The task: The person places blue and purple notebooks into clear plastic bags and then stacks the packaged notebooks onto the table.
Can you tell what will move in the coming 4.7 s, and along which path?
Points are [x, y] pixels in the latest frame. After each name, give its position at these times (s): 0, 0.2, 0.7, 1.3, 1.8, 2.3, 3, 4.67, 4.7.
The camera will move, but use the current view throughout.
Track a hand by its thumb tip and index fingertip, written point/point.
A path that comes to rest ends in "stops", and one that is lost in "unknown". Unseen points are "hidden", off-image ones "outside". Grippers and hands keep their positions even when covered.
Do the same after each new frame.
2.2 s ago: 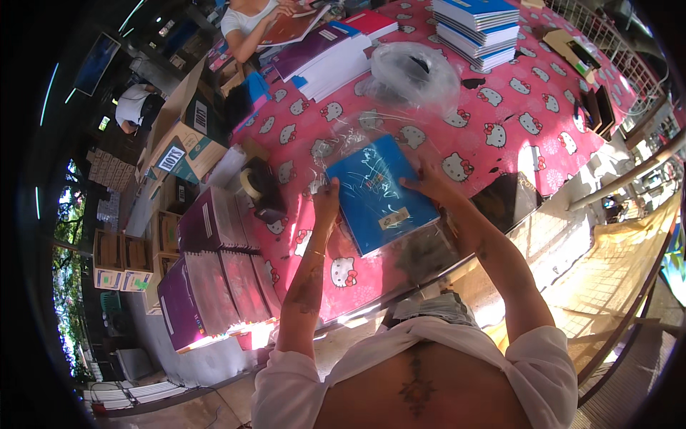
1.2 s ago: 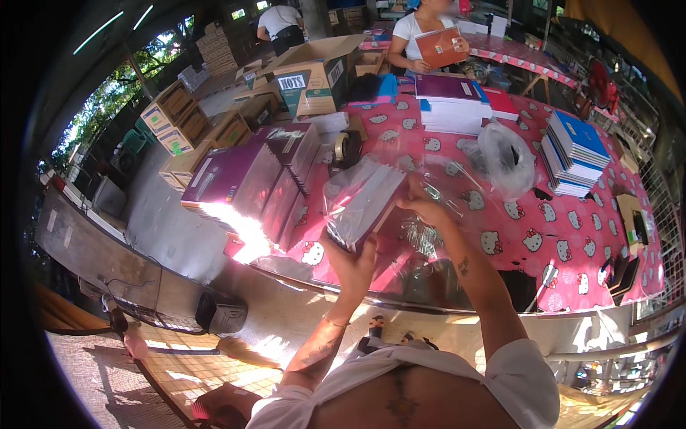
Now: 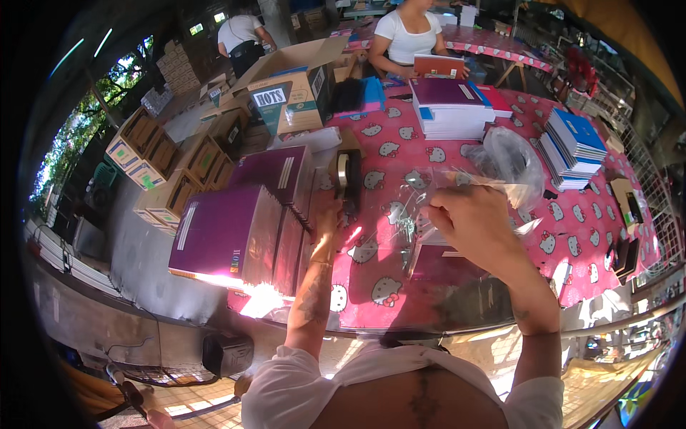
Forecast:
plastic-wrapped bundle of blue and purple notebooks: [461, 245] [446, 248] [457, 244] [458, 248] [469, 245] [451, 246] stops
left hand: [340, 202]/[340, 202] [318, 212]/[318, 215] [409, 190]/[417, 178] [454, 201]/[456, 195] [436, 197]/[438, 189] [457, 223]/[468, 205] [429, 209]/[425, 196] [336, 193]/[334, 191] [330, 197]/[329, 195]
right hand: [423, 222]/[443, 211] [410, 228]/[421, 201] [416, 228]/[423, 206] [492, 266]/[490, 225] [513, 253]/[529, 203] [475, 279]/[461, 243] [479, 183]/[474, 151] [474, 216]/[469, 204] [476, 216]/[471, 205]

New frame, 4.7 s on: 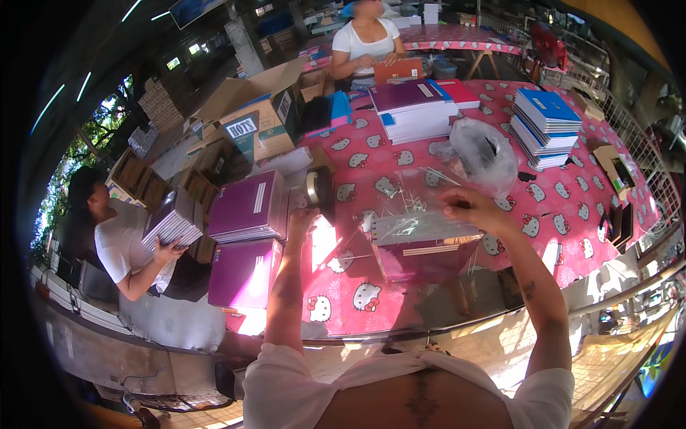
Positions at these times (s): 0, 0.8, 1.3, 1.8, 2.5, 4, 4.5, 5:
plastic-wrapped bundle of blue and purple notebooks: [424, 242] [426, 246] [413, 257] [425, 279] [423, 304] [243, 267] [232, 270] [232, 270]
left hand: [318, 211]/[317, 210] [413, 197]/[405, 191] [401, 230]/[408, 219] [314, 224]/[316, 222] [430, 296]/[429, 289] [259, 261]/[231, 256] [415, 270]/[404, 248] [412, 250]/[403, 234]
right hand: [446, 213]/[442, 203] [448, 215]/[433, 195] [445, 226]/[438, 205] [455, 283]/[451, 256] [456, 328]/[450, 302] [432, 289]/[412, 254] [590, 137]/[585, 144] [574, 103]/[582, 109]

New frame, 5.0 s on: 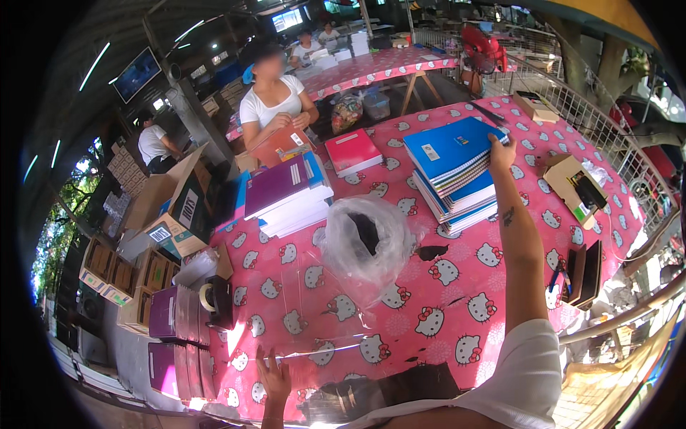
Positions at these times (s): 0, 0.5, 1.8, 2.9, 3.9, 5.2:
bundle of spiral notebooks with blue cover: [454, 153] [278, 292] [286, 388] [304, 335] stops
clear plastic wrapping sheet: [338, 327] [338, 327] [338, 327] [338, 327] [328, 347] [333, 321]
left hand: [285, 363]/[272, 350] [261, 325]/[241, 296] [284, 409]/[265, 377] [286, 334]/[279, 338] [268, 404]/[266, 400] [318, 269]/[317, 258]
right hand: [487, 130]/[504, 132] [293, 278]/[263, 203] [299, 407]/[310, 372] [339, 337]/[341, 333] [357, 399]/[357, 394] [289, 379]/[289, 358]

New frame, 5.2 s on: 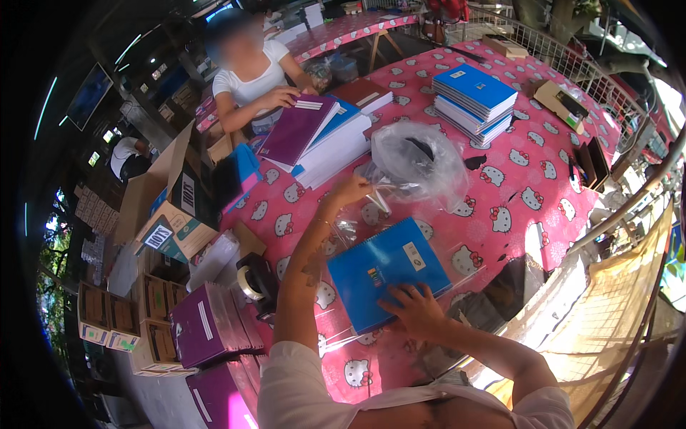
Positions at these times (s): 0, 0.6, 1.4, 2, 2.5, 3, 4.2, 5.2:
clear plastic wrapping sheet: [386, 263] [384, 270] [385, 266] [382, 276] [374, 280] [373, 281] [380, 280] [381, 276]
left hand: [375, 198]/[367, 189] [356, 217]/[351, 214] [365, 237]/[359, 229] [388, 279]/[382, 271] [391, 284]/[380, 267] [257, 303]/[257, 304] [360, 284]/[357, 283] [408, 307]/[408, 311]
right hand: [390, 329]/[384, 302] [388, 329]/[380, 301] [388, 329]/[379, 300] [388, 325]/[377, 292] [418, 307]/[396, 273] [423, 305]/[402, 275] [419, 307]/[403, 279] [368, 235]/[367, 227]

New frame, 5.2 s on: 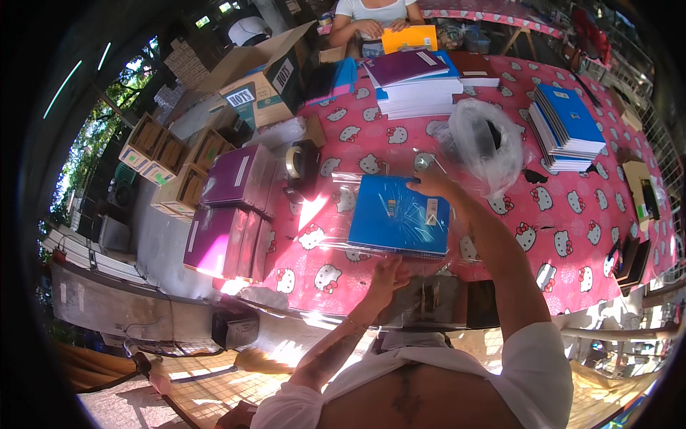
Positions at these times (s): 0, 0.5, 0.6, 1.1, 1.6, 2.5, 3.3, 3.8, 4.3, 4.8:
bundle of spiral notebooks with blue cover: [400, 216] [391, 238] stops
clear plastic wrapping sheet: [396, 216] [392, 242] stops
left hand: [400, 255]/[399, 260] [357, 257]/[354, 239] [361, 256]/[357, 237] [366, 319]/[362, 281] [371, 315]/[370, 284] [369, 304]/[369, 287] [351, 278]/[340, 264] [377, 300]/[378, 280] [351, 293]/[348, 285] [350, 279]/[343, 274]
right hand: [407, 180]/[411, 175] [413, 256]/[431, 230] [417, 251]/[433, 227] [411, 327]/[430, 284] [412, 321]/[422, 292] [403, 307]/[406, 288] [426, 284]/[440, 269] [412, 302]/[406, 286] [422, 300]/[420, 289] [427, 284]/[433, 275]

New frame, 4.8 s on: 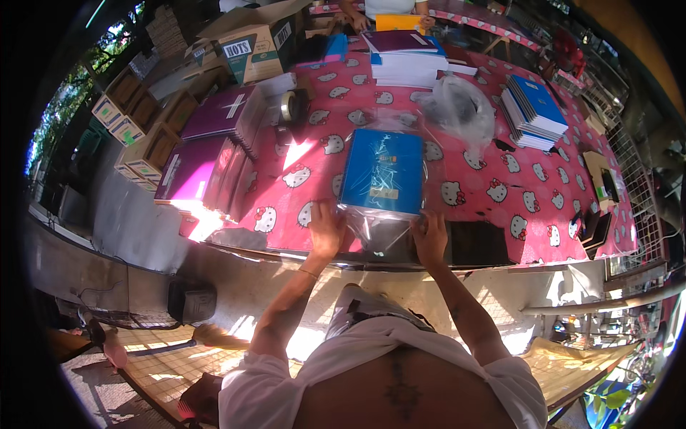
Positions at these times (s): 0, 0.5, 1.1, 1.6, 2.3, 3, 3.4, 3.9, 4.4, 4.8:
bundle of spiral notebooks with blue cover: [383, 173] [383, 173] [383, 173] [383, 173] [386, 168] [379, 172] [384, 169] [380, 174] [374, 158] [316, 157]
clear plastic wrapping sheet: [383, 180] [384, 179] [383, 175] [387, 167] [386, 162] [380, 166] [386, 163] [383, 167] [376, 145] [311, 146]
left hand: [338, 213]/[331, 207] [362, 233]/[366, 219] [355, 234]/[360, 215] [371, 219]/[373, 213] [382, 194]/[374, 166] [281, 139]/[274, 141] [380, 199]/[375, 193] [358, 154]/[351, 149] [336, 166]/[323, 137] [327, 187]/[287, 171]
right hand: [414, 222]/[421, 213] [395, 238]/[393, 223] [394, 236]/[394, 225] [390, 238]/[396, 222] [395, 211]/[418, 182] [397, 214]/[429, 182] [390, 213]/[424, 179] [399, 174]/[421, 162] [411, 166]/[421, 142] [352, 142]/[352, 122]

